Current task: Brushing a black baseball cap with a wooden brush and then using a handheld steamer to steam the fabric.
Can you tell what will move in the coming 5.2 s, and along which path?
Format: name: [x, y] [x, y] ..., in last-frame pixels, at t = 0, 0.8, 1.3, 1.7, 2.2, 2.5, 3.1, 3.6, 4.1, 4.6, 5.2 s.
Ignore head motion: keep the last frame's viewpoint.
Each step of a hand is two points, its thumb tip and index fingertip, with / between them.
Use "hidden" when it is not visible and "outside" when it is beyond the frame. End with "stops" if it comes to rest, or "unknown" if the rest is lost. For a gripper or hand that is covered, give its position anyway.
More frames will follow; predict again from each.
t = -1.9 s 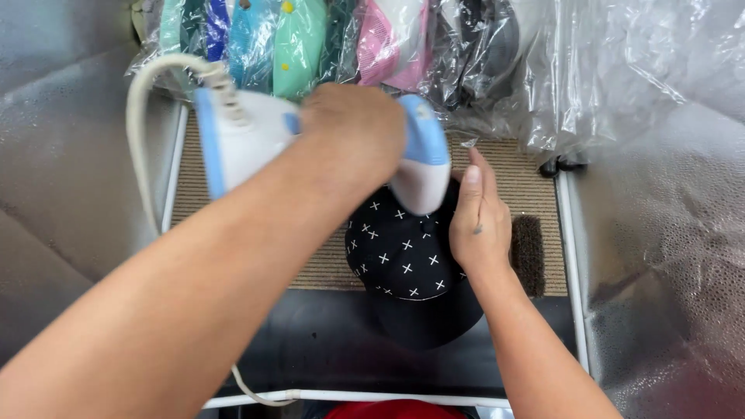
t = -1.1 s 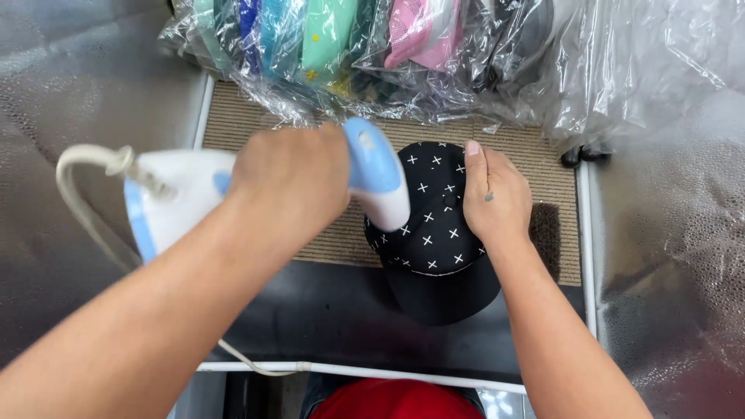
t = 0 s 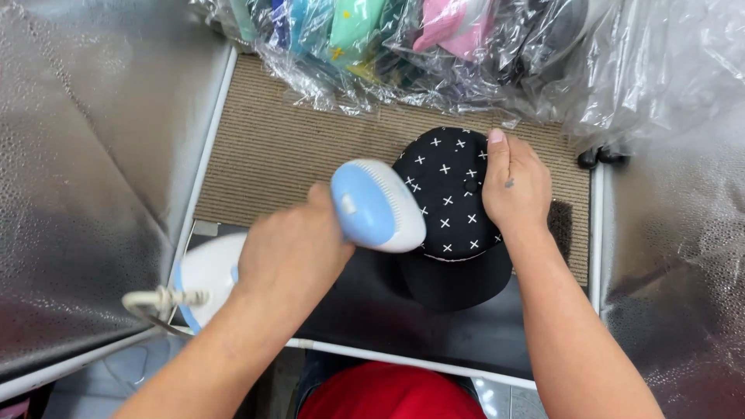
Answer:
white and blue handheld steamer: [297, 247] [326, 290] [318, 250] [331, 198] [341, 241] [349, 245] [356, 224] [317, 162] [332, 143] [309, 206] [284, 234]
black baseball cap with white crosses: [452, 215] [449, 218] [446, 219] [448, 219] [460, 222] [448, 228] [446, 183] [446, 188] [441, 191] [454, 190] [448, 188]
left hand: [340, 241]/[316, 213] [355, 266]/[349, 263] [351, 226]/[344, 226] [352, 173]/[355, 158] [361, 225]/[375, 202] [371, 220]/[374, 206] [379, 203]/[369, 184] [362, 146]/[344, 124] [370, 118]/[364, 118] [356, 181]/[364, 183] [325, 214]/[328, 204]
right hand: [498, 134]/[489, 143] [494, 137]/[491, 148] [491, 135]/[483, 148] [523, 210]/[545, 187] [513, 252]/[526, 220] [494, 210]/[503, 194] [484, 149]/[484, 136] [481, 139]/[474, 129] [475, 135]/[470, 126] [473, 135]/[471, 128] [479, 138]/[472, 128]

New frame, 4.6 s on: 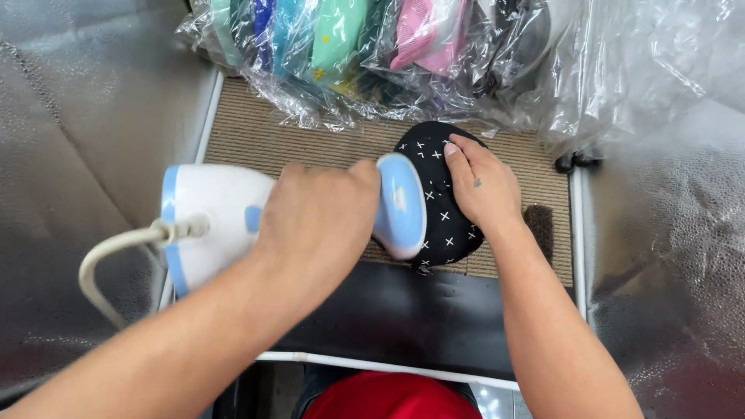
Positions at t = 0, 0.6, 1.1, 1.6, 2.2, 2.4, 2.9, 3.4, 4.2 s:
white and blue handheld steamer: [297, 219] [274, 247] [293, 191] [314, 166] [295, 213] [304, 282] [302, 257] [298, 218] [277, 197]
black baseball cap with white crosses: [438, 198] [432, 196] [426, 196] [427, 199] [419, 190] [416, 186] [421, 188] [416, 186] [432, 190]
left hand: [340, 193]/[349, 195] [313, 226]/[315, 216] [332, 163]/[335, 162] [354, 143]/[350, 147] [335, 190]/[316, 174] [334, 259]/[332, 250] [331, 240]/[330, 234] [332, 208]/[329, 202] [321, 187]/[312, 162]

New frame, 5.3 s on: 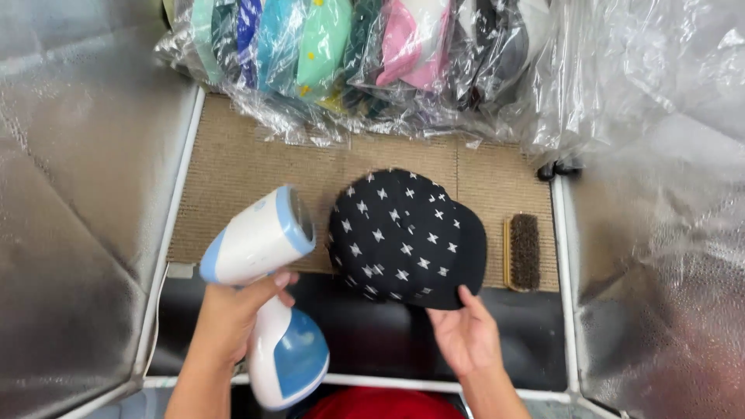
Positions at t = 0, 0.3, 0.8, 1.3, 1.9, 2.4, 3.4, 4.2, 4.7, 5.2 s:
white and blue handheld steamer: [270, 303] [287, 312] [311, 270] [330, 289] [261, 274] [282, 240] [300, 212] [281, 259] [306, 276] [294, 260]
black baseball cap with white crosses: [404, 239] [389, 251] [408, 224] [421, 223] [418, 225] [411, 229] [412, 230] [410, 227] [407, 226] [402, 227]
left hand: [289, 279]/[286, 291] [302, 293]/[305, 280] [332, 253]/[316, 228] [347, 268]/[346, 243] [293, 284]/[264, 245] [327, 219]/[324, 212] [348, 180]/[355, 185] [314, 253]/[296, 229] [332, 247]/[325, 241] [327, 232]/[320, 227]
right hand: [460, 287]/[453, 261] [466, 306]/[486, 341] [460, 240]/[456, 239] [424, 281]/[427, 259] [448, 282]/[446, 282] [449, 179]/[444, 159] [452, 178]/[446, 159] [451, 172]/[446, 161] [429, 160]/[436, 159] [429, 160]/[436, 160]

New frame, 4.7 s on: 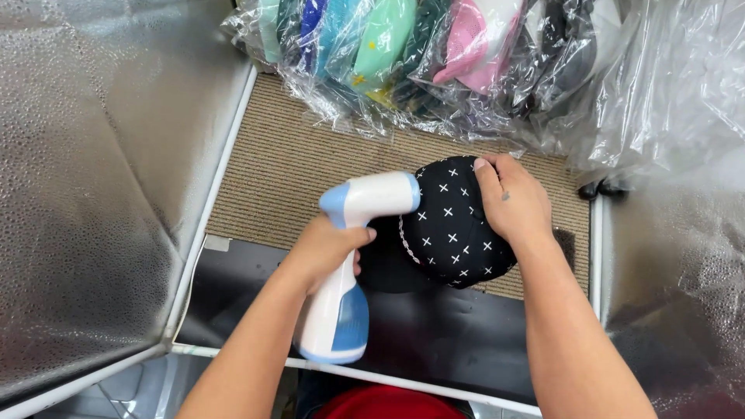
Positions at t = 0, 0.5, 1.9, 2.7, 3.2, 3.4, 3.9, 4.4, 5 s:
white and blue handheld steamer: [342, 262] [333, 243] [392, 358] [323, 302] [299, 237] [298, 191] [301, 289] [255, 175] [215, 152]
left hand: [372, 236]/[363, 230] [370, 221]/[360, 215] [406, 324]/[398, 326] [351, 302]/[322, 281] [333, 245]/[337, 224] [331, 197]/[332, 177] [331, 278]/[327, 260] [278, 190]/[240, 174] [241, 154]/[223, 147]
right hand: [480, 161]/[483, 161] [481, 161]/[484, 162] [487, 162]/[488, 171] [483, 164]/[488, 167] [481, 165]/[487, 169] [480, 164]/[486, 168] [481, 164]/[487, 167] [484, 164]/[491, 166] [536, 268]/[578, 247]

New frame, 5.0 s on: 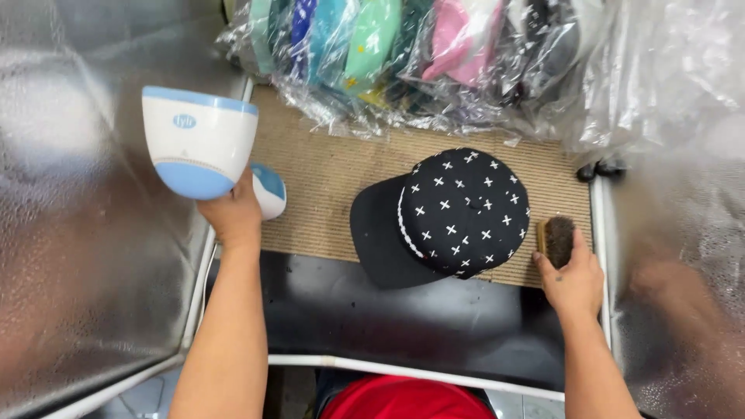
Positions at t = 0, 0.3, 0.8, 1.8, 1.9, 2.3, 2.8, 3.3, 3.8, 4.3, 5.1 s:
black baseball cap with white crosses: [442, 218] [442, 218] [442, 218] [437, 221] [441, 218] [440, 221] [444, 221] [443, 220] [441, 220] [447, 208] [425, 227]
wooden bristle brush: [556, 242] [589, 266] [407, 267] [368, 252] [349, 218] [350, 230] [363, 225] [374, 213] [345, 216] [406, 283] [441, 197]
left hand: [243, 165]/[226, 160] [247, 190]/[199, 190] [403, 321]/[379, 265] [376, 285]/[371, 252] [360, 242]/[349, 215] [358, 258]/[347, 229] [374, 255]/[365, 224] [384, 246]/[368, 215] [357, 249]/[338, 216] [406, 312]/[404, 275] [373, 278]/[372, 279]
right hand: [539, 255]/[579, 231] [569, 269]/[626, 251] [427, 319]/[433, 280] [454, 210]/[464, 188] [453, 207]/[462, 187] [455, 209]/[464, 189] [457, 211]/[465, 191] [457, 208]/[466, 188] [460, 208]/[466, 187] [421, 312]/[405, 263] [459, 225]/[447, 193]

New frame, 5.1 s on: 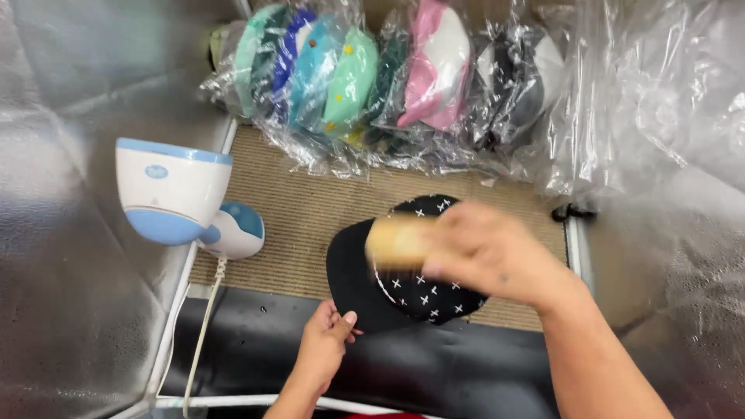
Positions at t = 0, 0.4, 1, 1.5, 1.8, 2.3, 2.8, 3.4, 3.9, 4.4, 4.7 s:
black baseball cap with white crosses: [405, 263] [413, 271] [409, 272] [409, 275] [406, 276] [416, 279] [413, 270] [411, 266] [415, 261] [420, 263] [427, 263]
wooden bristle brush: [410, 243] [411, 239] [469, 208] [480, 217] [489, 243] [518, 286] [512, 261] [446, 249] [530, 272] [540, 278] [540, 278]
left hand: [352, 314]/[351, 315] [337, 301]/[341, 292] [339, 312]/[340, 309] [349, 335]/[343, 336] [363, 346]/[358, 351] [382, 340]/[378, 345] [404, 340]/[416, 361] [413, 336]/[423, 369] [419, 332]/[439, 353] [372, 262]/[345, 253] [398, 237]/[365, 235]
right hand: [431, 269]/[419, 236] [432, 250]/[426, 238] [480, 233]/[484, 208] [492, 221]/[483, 221] [508, 264]/[507, 240] [527, 308]/[532, 282] [511, 275]/[526, 254] [456, 282]/[477, 253] [551, 274]/[534, 276] [492, 261]/[496, 251] [476, 243]/[482, 242]

